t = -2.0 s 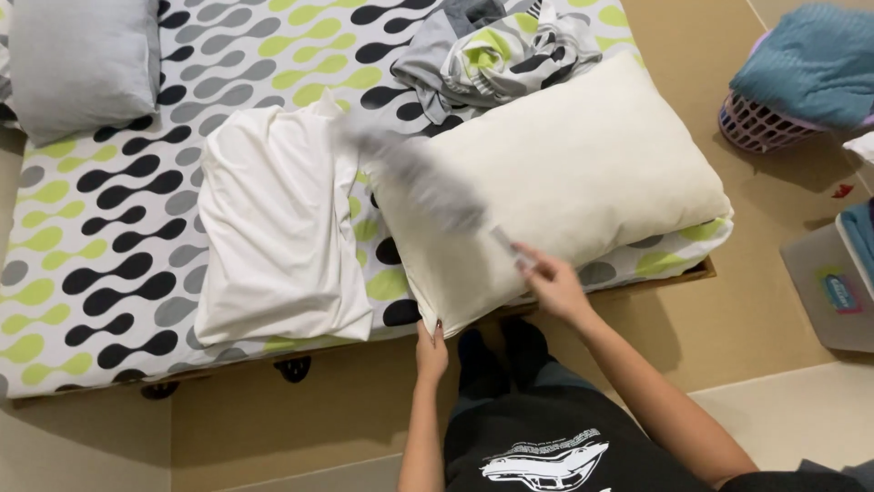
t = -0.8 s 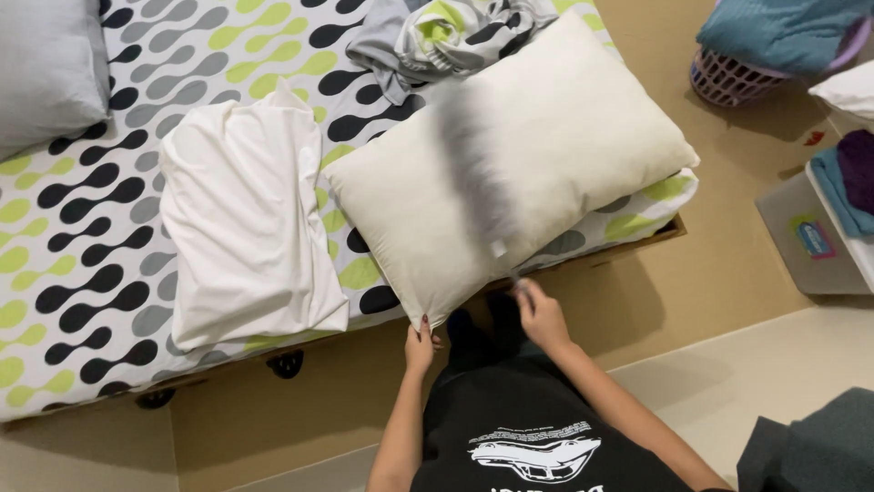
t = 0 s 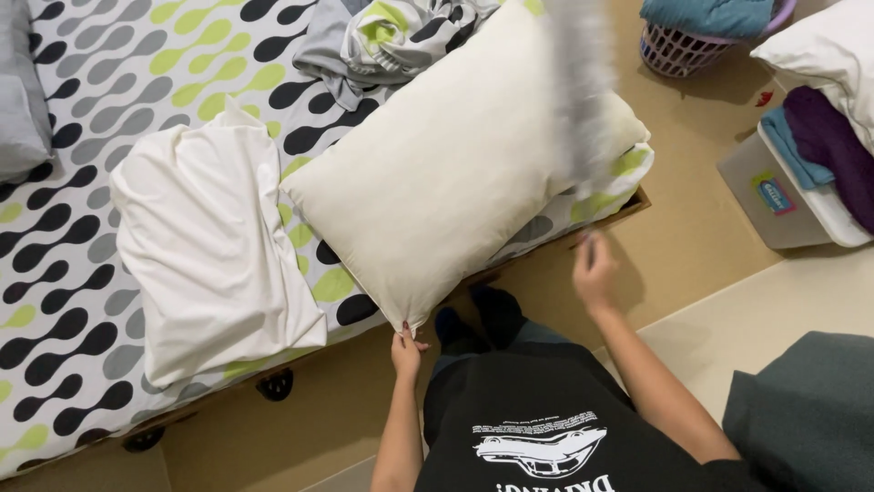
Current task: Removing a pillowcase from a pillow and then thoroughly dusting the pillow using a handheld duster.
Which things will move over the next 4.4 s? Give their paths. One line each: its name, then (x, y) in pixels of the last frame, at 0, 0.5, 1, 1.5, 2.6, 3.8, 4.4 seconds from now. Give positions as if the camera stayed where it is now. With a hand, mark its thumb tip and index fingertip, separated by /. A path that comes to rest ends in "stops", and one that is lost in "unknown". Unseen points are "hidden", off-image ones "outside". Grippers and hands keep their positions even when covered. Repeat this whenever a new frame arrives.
cream pillow: (457, 157) (460, 150) (462, 143) (449, 178) (475, 171) (473, 186) (473, 186)
gray fluffy duster: (583, 116) (604, 147) (407, 295) (605, 140) (451, 210) (357, 207) (341, 286)
left hand: (406, 324)/(416, 327) (351, 305)/(368, 309) (340, 319)/(346, 336) (389, 340)/(362, 344) (434, 332)/(386, 304) (421, 373)/(423, 367) (425, 361)/(425, 363)
right hand: (583, 241)/(582, 236) (623, 257)/(621, 254) (526, 302)/(518, 288) (604, 248)/(601, 247) (520, 295)/(514, 278) (463, 292)/(455, 276) (476, 319)/(459, 308)

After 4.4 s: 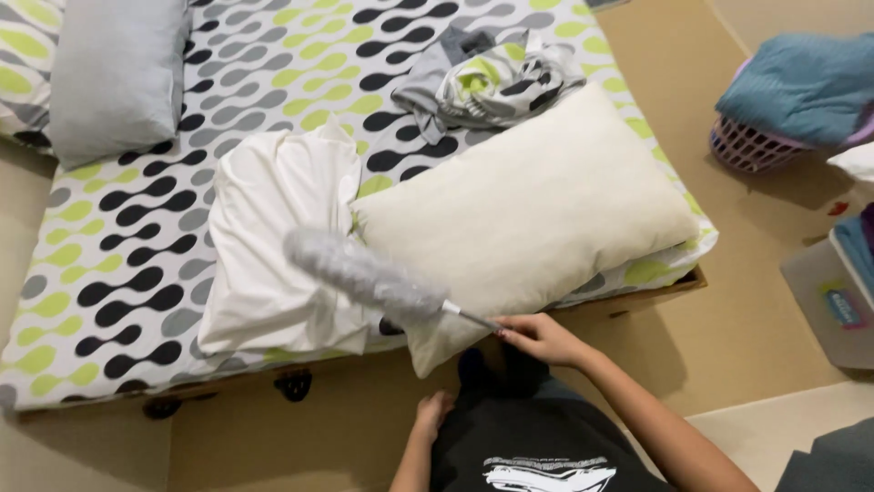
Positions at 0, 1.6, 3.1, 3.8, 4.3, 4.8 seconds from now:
cream pillow: (522, 219) (518, 213) (497, 238) (499, 235) (495, 238) (505, 232)
gray fluffy duster: (389, 284) (471, 297) (603, 194) (400, 265) (600, 137) (707, 223)
left hand: (445, 385)/(444, 389) (450, 328)/(459, 336) (444, 324)/(441, 311) (481, 334)/(437, 299) (470, 372)/(449, 307) (474, 371)/(454, 306)
right hand: (505, 338)/(491, 325) (566, 340)/(574, 342) (598, 281)/(603, 281) (515, 309)/(503, 298) (610, 256)/(607, 244) (660, 259)/(655, 254)

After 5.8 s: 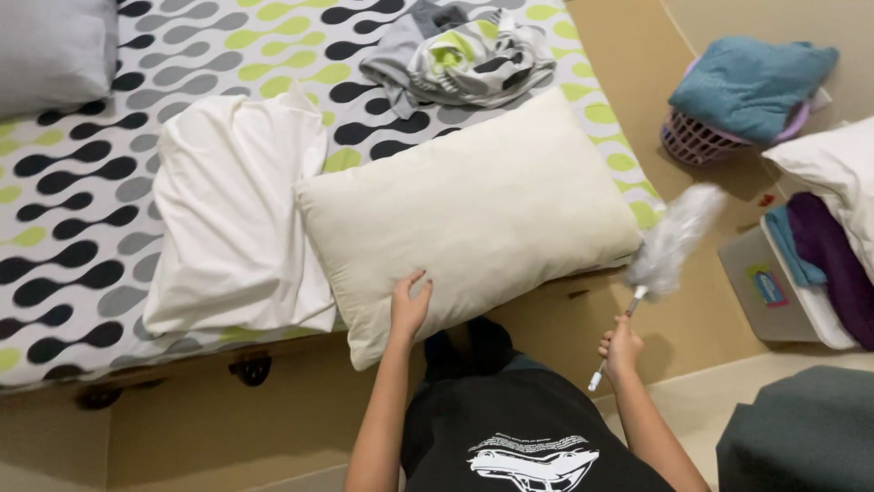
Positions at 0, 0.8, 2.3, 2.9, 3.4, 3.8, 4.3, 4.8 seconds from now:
cream pillow: (464, 223) (474, 224) (473, 245) (461, 232) (464, 232) (469, 237) (461, 234) (470, 253)
gray fluffy duster: (665, 253) (440, 220) (566, 183) (616, 208) (505, 191) (462, 226) (523, 175) (523, 157)
left hand: (432, 284)/(419, 271) (466, 326)/(429, 294) (433, 316)/(432, 315) (395, 254)/(399, 256) (435, 258)/(430, 265) (454, 282)/(433, 285) (454, 283)/(432, 282) (459, 301)/(440, 297)
right hand: (621, 315)/(611, 317) (519, 302)/(515, 292) (601, 267)/(596, 271) (597, 304)/(598, 305) (555, 296)/(554, 281) (541, 291)/(535, 279) (575, 262)/(574, 251) (548, 245)/(545, 239)

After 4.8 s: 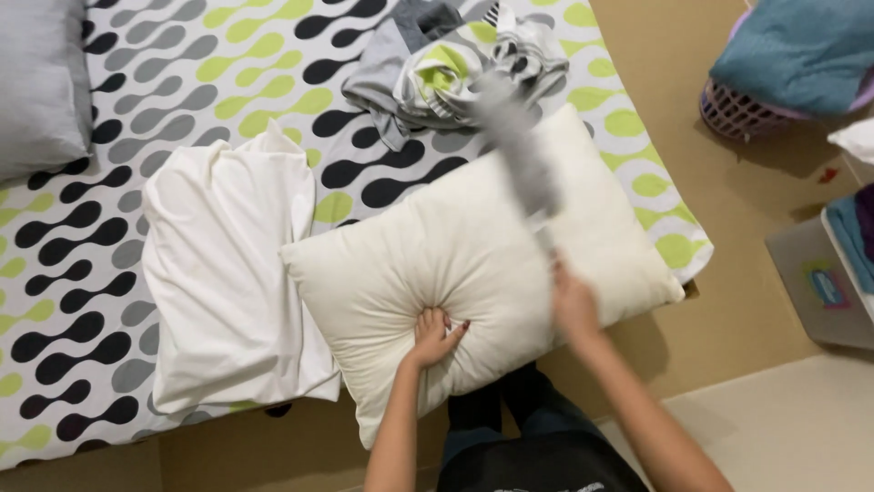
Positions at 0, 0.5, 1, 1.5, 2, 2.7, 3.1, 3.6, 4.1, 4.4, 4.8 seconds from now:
cream pillow: (475, 271) (475, 254) (483, 240) (490, 253) (488, 251) (495, 237) (491, 241) (492, 242) (501, 243) (495, 258) (492, 260)
gray fluffy duster: (526, 167) (471, 204) (380, 433) (441, 271) (352, 369) (357, 427) (387, 391) (326, 419) (412, 336) (418, 343) (387, 408)
left hand: (466, 326)/(446, 320) (455, 324)/(439, 316) (398, 415)/(399, 407) (366, 424)/(379, 416) (386, 424)/(392, 415) (393, 416)/(397, 409) (391, 416)/(396, 411) (371, 409)/(372, 402) (397, 373)/(387, 377) (378, 384)/(387, 376) (335, 384)/(348, 356)
right hand: (559, 269)/(556, 258) (546, 298)/(538, 279) (491, 438)/(468, 418) (521, 378)/(510, 355) (492, 410)/(472, 389) (467, 412)/(445, 400) (498, 429)/(467, 406) (484, 480)/(473, 467) (498, 408)/(500, 394) (505, 397)/(524, 396) (513, 430)/(516, 420)

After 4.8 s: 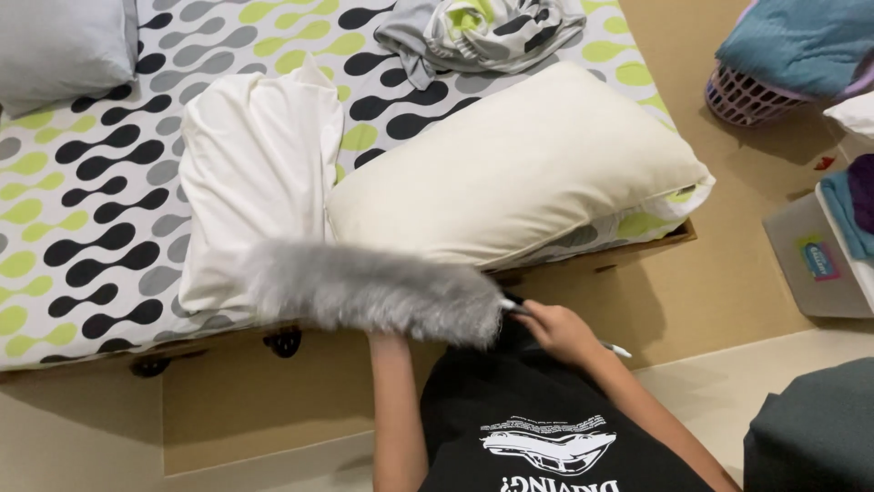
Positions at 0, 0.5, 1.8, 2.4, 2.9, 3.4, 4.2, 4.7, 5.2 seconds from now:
cream pillow: (512, 175) (509, 179) (516, 213) (507, 211) (503, 190) (501, 190) (501, 191) (497, 188) (508, 190)
gray fluffy duster: (410, 298) (626, 183) (484, 283) (675, 181) (418, 253) (712, 173) (612, 179) (403, 275) (637, 176)
left hand: (362, 279)/(375, 261) (358, 270)/(373, 251) (413, 334)/(418, 340) (398, 299)/(371, 291) (455, 258)/(409, 238) (463, 267)/(415, 244) (461, 269)/(413, 245) (455, 277)/(417, 256) (462, 285)/(418, 251)
right hand: (526, 320)/(529, 315) (618, 290)/(616, 289) (569, 316)/(569, 333) (611, 267)/(598, 271) (514, 282)/(503, 279) (667, 248)/(660, 242) (636, 258)/(632, 257) (501, 281)/(494, 270) (631, 258)/(628, 263)

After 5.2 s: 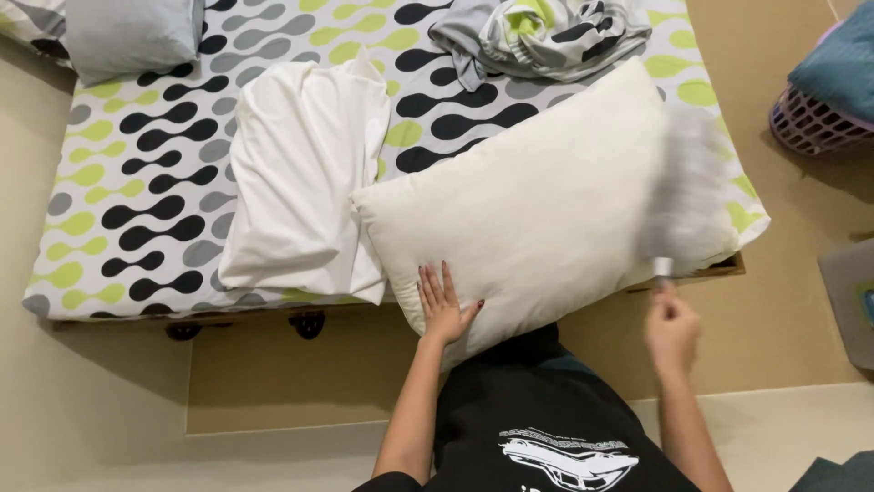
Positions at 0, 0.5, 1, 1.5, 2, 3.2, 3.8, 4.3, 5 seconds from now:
cream pillow: (539, 212) (537, 216) (540, 215) (548, 219) (553, 223) (546, 230) (522, 220) (530, 201) (536, 130)
gray fluffy duster: (676, 212) (500, 216) (495, 223) (565, 161) (474, 206) (693, 110) (675, 116) (714, 108) (779, 29)
left hand: (482, 302)/(441, 263) (480, 302)/(438, 266) (484, 304)/(441, 266) (486, 305)/(445, 268) (495, 314)/(451, 283) (370, 229)/(364, 251) (372, 231)/(378, 248) (359, 225)/(383, 237) (328, 239)/(334, 230)
right hand: (660, 296)/(656, 300) (581, 269)/(574, 256) (546, 301)/(541, 289) (627, 223)/(628, 218) (535, 264)/(534, 261) (683, 174)/(688, 196) (657, 184)/(669, 192) (689, 190)/(696, 197) (676, 129)/(670, 125)

